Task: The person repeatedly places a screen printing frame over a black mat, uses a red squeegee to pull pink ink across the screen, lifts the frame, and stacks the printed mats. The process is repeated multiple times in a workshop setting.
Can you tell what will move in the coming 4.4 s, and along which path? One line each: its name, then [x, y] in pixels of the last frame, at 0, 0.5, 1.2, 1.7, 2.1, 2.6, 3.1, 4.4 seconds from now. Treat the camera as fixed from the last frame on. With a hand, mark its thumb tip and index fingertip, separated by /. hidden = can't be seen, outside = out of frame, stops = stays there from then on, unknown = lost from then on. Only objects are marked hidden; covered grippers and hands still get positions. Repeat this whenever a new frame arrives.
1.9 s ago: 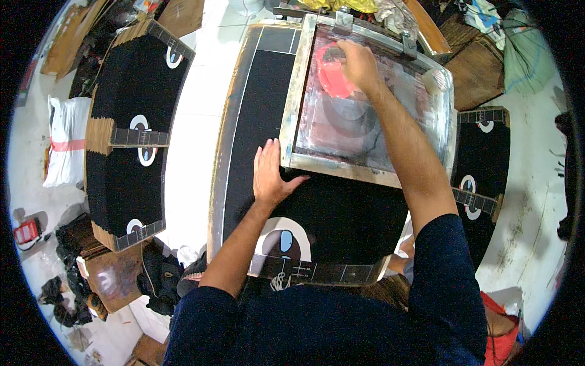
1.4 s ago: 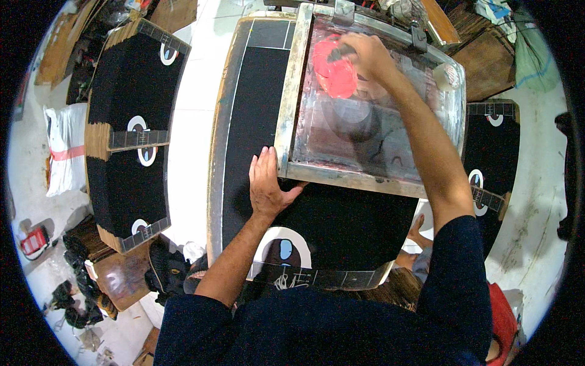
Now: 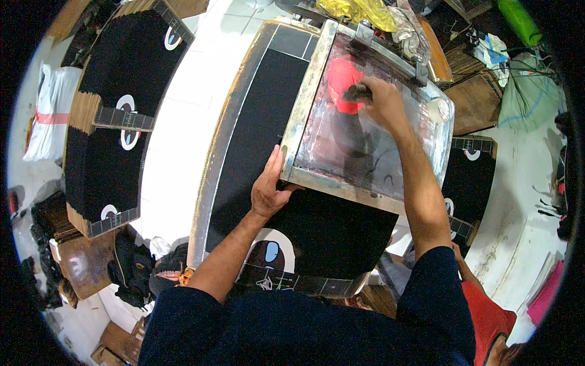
hinged screen printing frame: [367, 119] [369, 116] [414, 117] [535, 149] [461, 34] [463, 42] [475, 62] [496, 104]
small squeegee: [356, 93] [353, 94] [463, 103] [512, 53] hidden hidden hidden hidden
black mat on board with eye prints: hidden hidden hidden hidden hidden [195, 163] [237, 206] [308, 173]
left hand: [301, 186]/[280, 150] [301, 180]/[281, 147] [306, 133]/[258, 70] [223, 238]/[221, 235] [215, 236]/[211, 229] [158, 175]/[154, 173] [296, 302]/[303, 297] [201, 214]/[195, 215]
right hand: [363, 97]/[360, 83] [358, 100]/[357, 87] [459, 108]/[470, 95] unknown

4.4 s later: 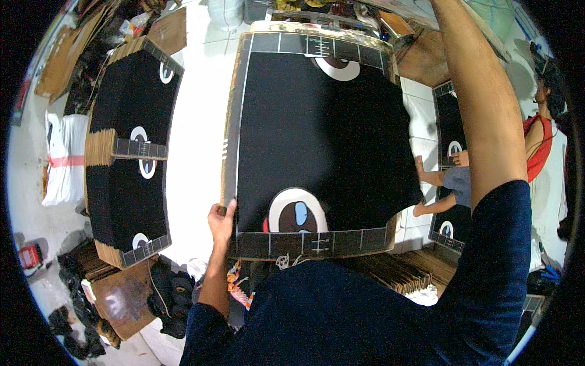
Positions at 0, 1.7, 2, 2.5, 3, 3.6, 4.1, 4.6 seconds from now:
hinged screen printing frame: [425, 14] hidden outside [356, 71] [349, 72] stops
black mat on board with eye prints: [318, 145] [319, 136] [325, 132] [306, 136] stops
left hand: [231, 202]/[226, 208] [245, 194]/[220, 194] [257, 162]/[223, 156] [287, 122]/[289, 131] [313, 142]/[283, 116] [313, 139]/[281, 112] [312, 137]/[285, 112] [311, 137]/[286, 112]
right hand: outside outside outside [342, 68]/[338, 58] [335, 64]/[325, 55] [342, 69]/[337, 64] [340, 62]/[332, 52] [342, 73]/[335, 62]

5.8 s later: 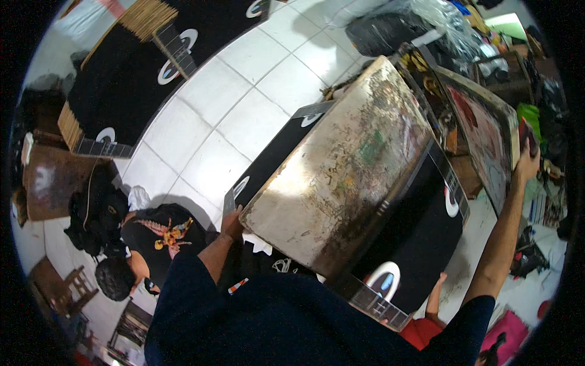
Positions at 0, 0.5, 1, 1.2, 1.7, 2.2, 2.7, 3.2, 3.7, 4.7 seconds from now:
hinged screen printing frame: [480, 133] [483, 132] [486, 132] [488, 132] [483, 132] [484, 122] [493, 147] [496, 148] [496, 159] hidden
small squeegee: [527, 135] [529, 134] [533, 133] [536, 134] [536, 132] [527, 115] [526, 121] [523, 125] hidden hidden
black mat on board with eye prints and yellow sticker: [270, 157] [272, 156] [272, 157] [269, 158] [277, 122] [331, 125] [339, 164] [333, 152] [350, 186] [349, 181]
left hand: [247, 219]/[243, 209] [251, 212]/[249, 198] [245, 216]/[244, 200] [237, 210]/[234, 196] [227, 159]/[225, 154] [300, 136]/[308, 123] [361, 281]/[382, 272] [213, 162]/[209, 172] [252, 170]/[247, 178] [267, 188]/[241, 170]
right hand: [527, 137]/[533, 140] [528, 136]/[539, 145] [531, 134]/[541, 142] [532, 132]/[542, 143] [531, 129]/[541, 135] [526, 116]/[531, 116] [529, 122]/[533, 119] [525, 131]/[530, 128] [524, 127]/[527, 130] [535, 120]/[539, 126]

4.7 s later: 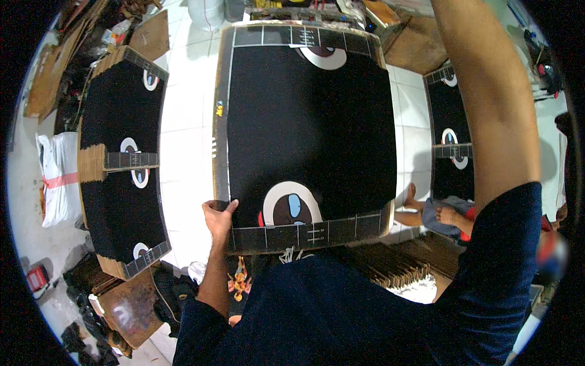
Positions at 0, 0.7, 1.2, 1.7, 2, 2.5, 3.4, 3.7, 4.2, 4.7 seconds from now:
hinged screen printing frame: hidden [369, 38] [337, 63] [333, 63] [329, 64] [326, 64] [330, 63] [328, 63] [329, 63] [334, 64]
small squeegee: hidden [362, 3] [331, 37] [301, 31] [305, 49] [303, 42] [315, 58] [315, 50] [305, 47] [333, 76]
black mat on board with eye prints and yellow sticker: [306, 135] [292, 133] stops
left hand: [236, 201]/[212, 203] [242, 60]/[275, 59] [295, 135]/[262, 115] [295, 144]/[265, 115] [297, 143]/[267, 114] [298, 142]/[269, 114] [295, 138]/[265, 111] [295, 138]/[267, 114] [292, 138]/[267, 113] [296, 131]/[268, 109]

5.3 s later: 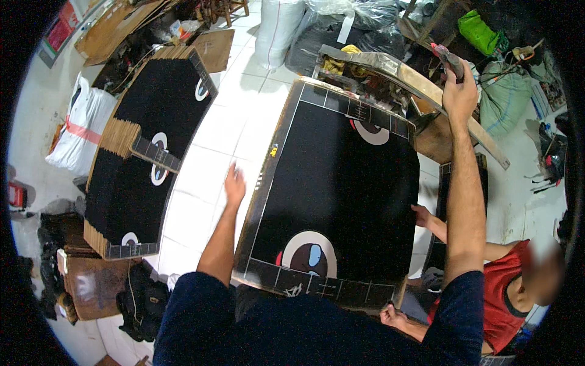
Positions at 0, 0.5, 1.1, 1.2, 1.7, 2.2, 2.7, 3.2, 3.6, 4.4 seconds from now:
hinged screen printing frame: [416, 84] [421, 78] [434, 84] [437, 83] [433, 82] [438, 81] [438, 82] [439, 86] [439, 85] [424, 97]
small squeegee: [449, 60] [455, 49] [447, 43] [445, 40] [436, 29] [440, 32] [452, 40] hidden hidden hidden
black mat on board with eye prints: hidden hidden [250, 183] [261, 159] [306, 202] [305, 181] [305, 177] [336, 201] [328, 197] [324, 200]
left hand: [241, 170]/[233, 159] [261, 265]/[258, 261] [225, 198]/[223, 200] [234, 158]/[230, 164] [387, 288]/[394, 274] [225, 241]/[222, 249] [205, 231]/[210, 239] [242, 234]/[242, 241] [254, 246]/[235, 241] [249, 245]/[228, 233]
right hand: [448, 66]/[453, 57] [454, 52]/[460, 45] [448, 49]/[453, 39] [447, 46]/[451, 36] [435, 34]/[441, 26] [441, 36]/[447, 26] [452, 43]/[457, 37] [457, 40]/[461, 35] [454, 29]/[458, 26] [454, 15]/[460, 14]

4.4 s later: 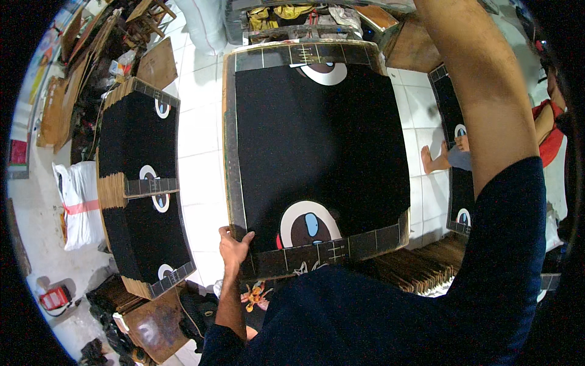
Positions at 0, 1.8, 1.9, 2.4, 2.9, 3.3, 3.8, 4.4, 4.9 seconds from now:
hinged screen printing frame: [356, 5] hidden outside [348, 71] [336, 80] [335, 81] stops
small squeegee: hidden hidden hidden [339, 91] [294, 58] [297, 55] [315, 79] [300, 55] [325, 84]
black mat on board with eye prints: [315, 156] [320, 134] [298, 160] stops
left hand: [252, 234]/[229, 230] [320, 53]/[310, 45] [314, 46]/[300, 36] [260, 134]/[283, 127] [311, 161]/[276, 139] [309, 162]/[275, 141] [309, 157]/[273, 136] [307, 160]/[275, 139] [311, 156]/[278, 138]

